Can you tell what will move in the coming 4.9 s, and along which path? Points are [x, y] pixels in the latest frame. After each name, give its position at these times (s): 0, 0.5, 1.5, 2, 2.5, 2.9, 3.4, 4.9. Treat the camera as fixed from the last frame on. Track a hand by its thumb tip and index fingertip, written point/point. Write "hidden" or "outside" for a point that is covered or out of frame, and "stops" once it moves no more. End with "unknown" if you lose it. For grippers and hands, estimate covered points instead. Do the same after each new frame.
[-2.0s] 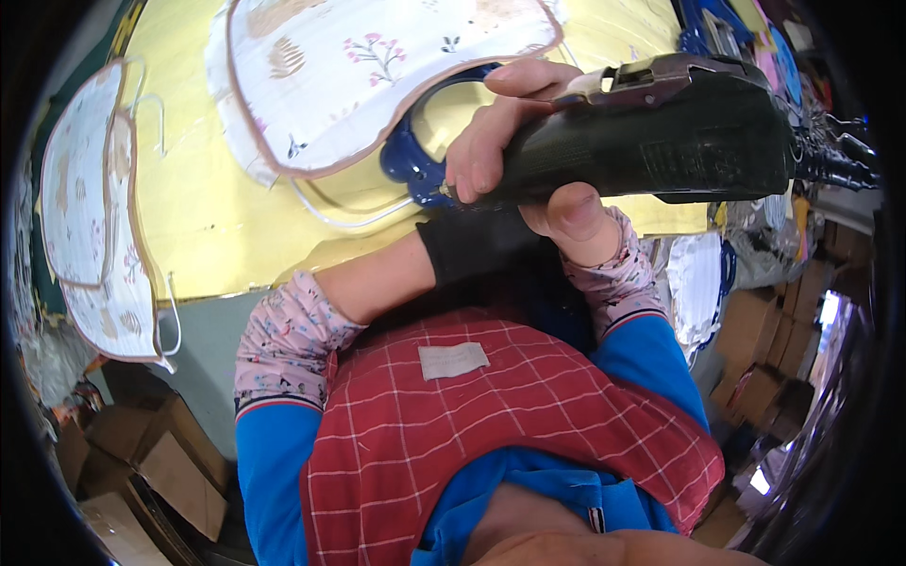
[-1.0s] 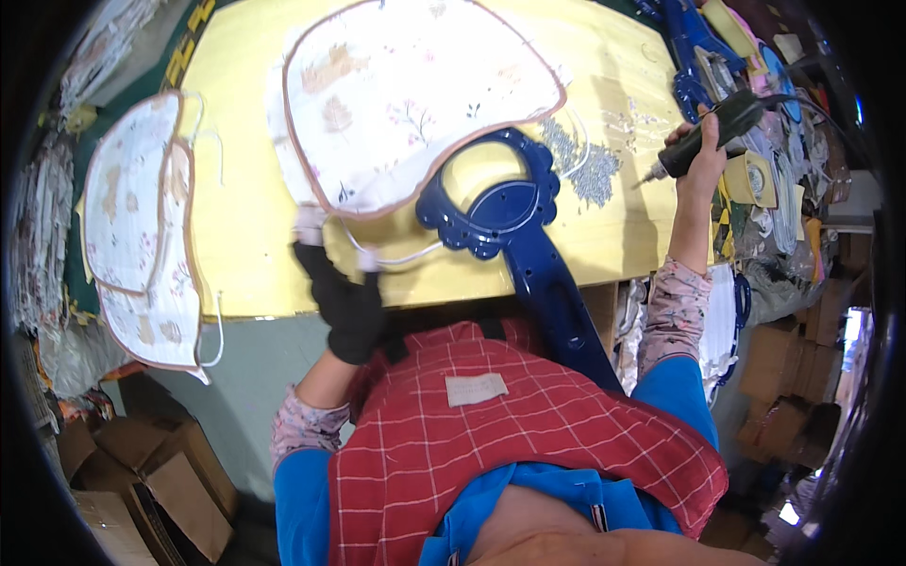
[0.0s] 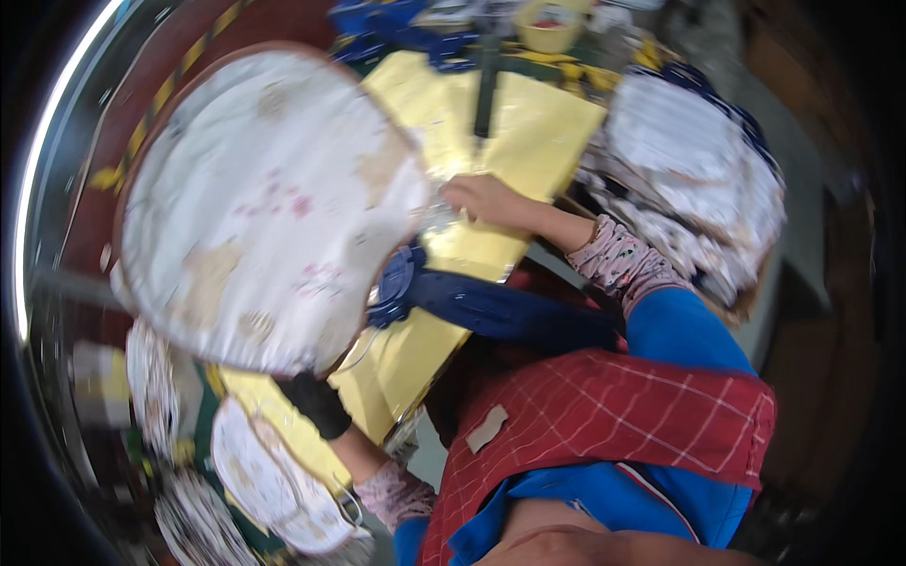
white printed canopy with brown trim: [269, 209] [641, 232] [638, 132] stops
white printed canopy with brown trim: [252, 460] [252, 460] [252, 460] [252, 460] [252, 460] [252, 460] [252, 460] [311, 352]
navy plastic arm with ring: [425, 287] [580, 114] hidden hidden hidden hidden hidden hidden
navy plastic arm with ring: hidden hidden [413, 70] [474, 51] [285, 235] [290, 331] [368, 199] [444, 267]
left hand: [298, 359]/[271, 348] [478, 183]/[489, 146] [373, 365]/[372, 353] [432, 388]/[428, 365] [315, 348]/[280, 338] [331, 354]/[298, 352] [298, 449]/[287, 444] [412, 358]/[398, 349]
right hand: [442, 196]/[447, 202] [626, 281]/[618, 278] [541, 235]/[533, 235] [460, 74]/[477, 53] [313, 149]/[311, 191] [298, 226]/[286, 214] [404, 184]/[394, 195] [441, 261]/[453, 270]

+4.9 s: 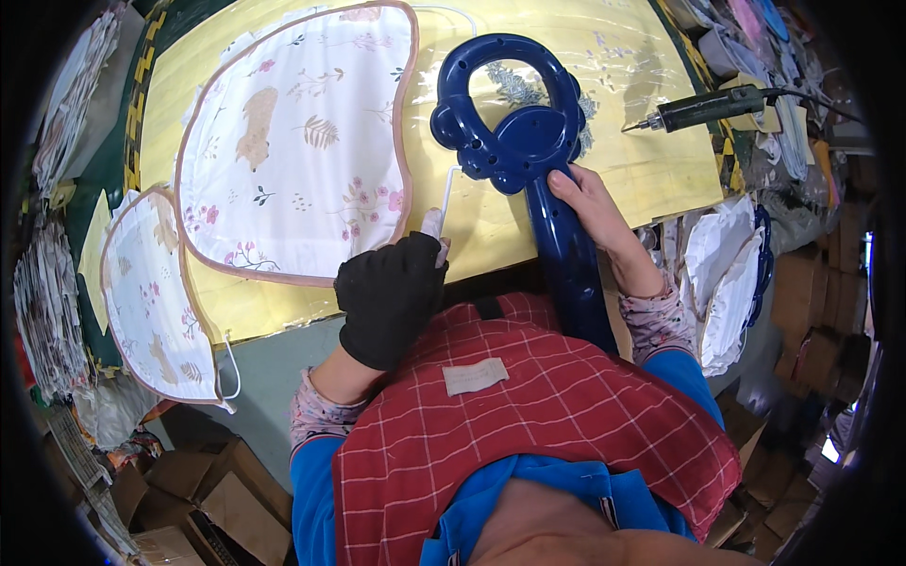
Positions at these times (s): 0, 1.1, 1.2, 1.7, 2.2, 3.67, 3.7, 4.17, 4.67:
dark green electric screwdriver: [705, 108] [705, 108] [705, 108] [705, 108] [705, 108] [705, 108] [705, 108] [705, 108] [689, 72]
white printed canopy with brown trim: [300, 144] [308, 106] [308, 106] [333, 106] [335, 86] [302, 137] [302, 140] [292, 148] [331, 111]
navy plastic arm with ring: [541, 177] [449, 212] [447, 225] [468, 264] [471, 231] [469, 224] [471, 222] [471, 226] [467, 213]
left hand: [436, 247]/[428, 224] [419, 145]/[408, 123] [416, 146]/[396, 127] [421, 176]/[383, 189] [460, 123]/[449, 121] [371, 282]/[361, 278] [376, 281]/[366, 275] [397, 277]/[392, 269] [497, 274]/[518, 237]
right hand: [549, 172]/[535, 182] [471, 140]/[474, 116] [476, 154]/[480, 124] [468, 197]/[496, 174] [541, 126]/[541, 115] [500, 153]/[499, 140] [502, 155]/[498, 142] [627, 100]/[617, 81] [676, 55]/[682, 59]

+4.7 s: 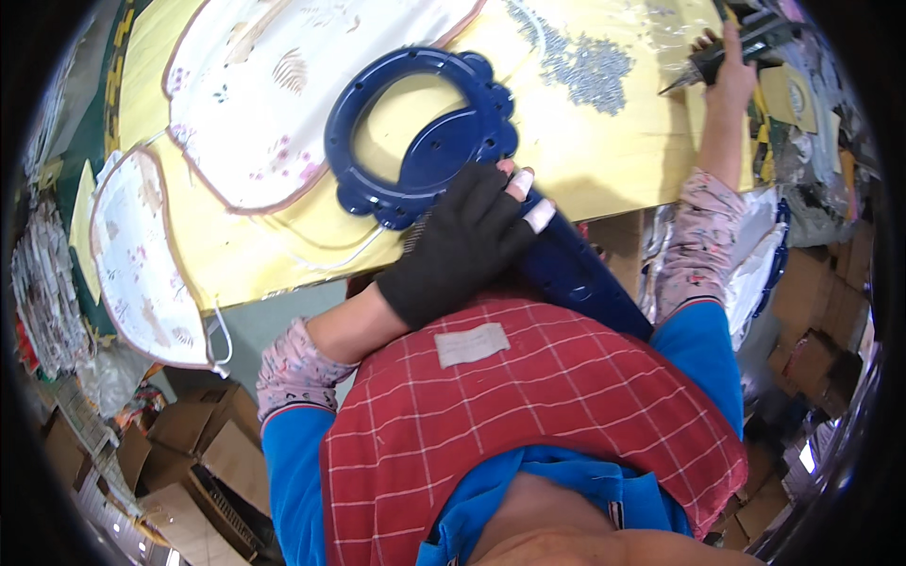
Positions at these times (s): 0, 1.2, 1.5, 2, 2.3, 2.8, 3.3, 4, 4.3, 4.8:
dark green electric screwdriver: [736, 48] outside [469, 173] [395, 177] [742, 48] [764, 37] [756, 52] stops
white printed canopy with brown trim: [283, 85] [283, 85] [283, 85] [283, 85] [283, 85] outside outside [800, 359] [749, 348] [727, 282]
navy plastic arm with ring: [474, 170] [490, 149] [419, 162] [408, 152] [498, 158] [498, 158] [517, 158] [718, 439] [715, 448] [686, 314]
left hand: [505, 240]/[532, 202] [533, 228]/[559, 208] [552, 185]/[559, 156] [555, 186]/[558, 147] [520, 263]/[529, 209] [221, 137]/[223, 109] [200, 152]/[142, 110] [837, 225]/[840, 157] [758, 286]/[766, 301] [614, 211]/[628, 211]
right hand: [723, 26]/[727, 32] [591, 72]/outside [438, 280]/[390, 182] [378, 282]/[350, 203] [764, 63]/outside [725, 29]/[784, 49] [600, 40]/[595, 21] [680, 500]/[717, 456] [703, 426]/[735, 468] [665, 266]/[688, 265]

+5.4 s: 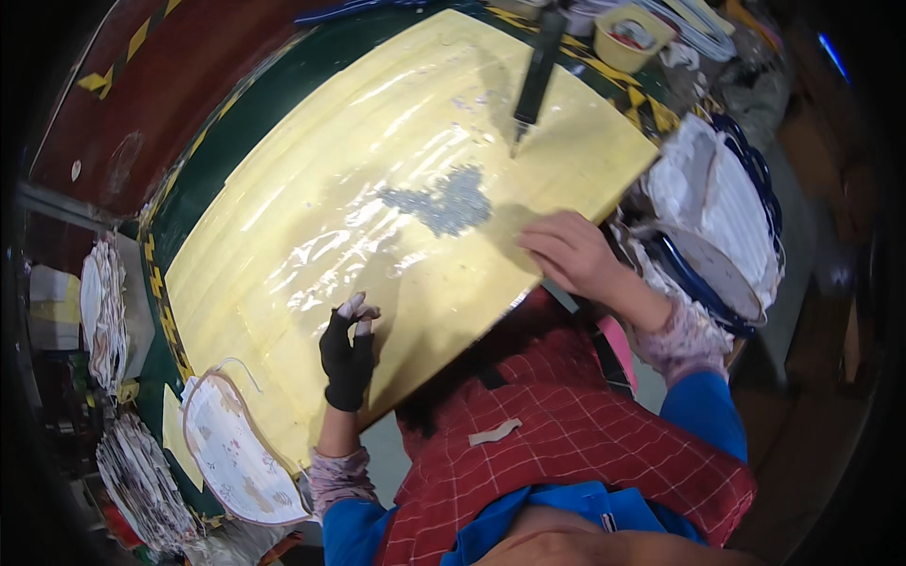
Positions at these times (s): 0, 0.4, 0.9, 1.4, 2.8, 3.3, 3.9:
white printed canopy with brown trim: [238, 453] [238, 453] [238, 453] [238, 453] [307, 329] [302, 336] [297, 291]
navy plastic arm with ring: [361, 7] [361, 7] [387, 22] [234, 226] [430, 274] [438, 272] [402, 326]
left hand: [363, 320]/[360, 297] [349, 336]/[336, 316] [347, 364]/[343, 364] [268, 313]/[218, 326] [431, 357]/[416, 340] [430, 347]/[417, 329] [359, 340]/[349, 314]
right hand: [533, 256]/[527, 241] [407, 32]/[410, 14] [395, 36]/[411, 21] [320, 121]/[322, 155] [470, 260]/[466, 255] [470, 271]/[471, 251] [437, 270]/[429, 249]

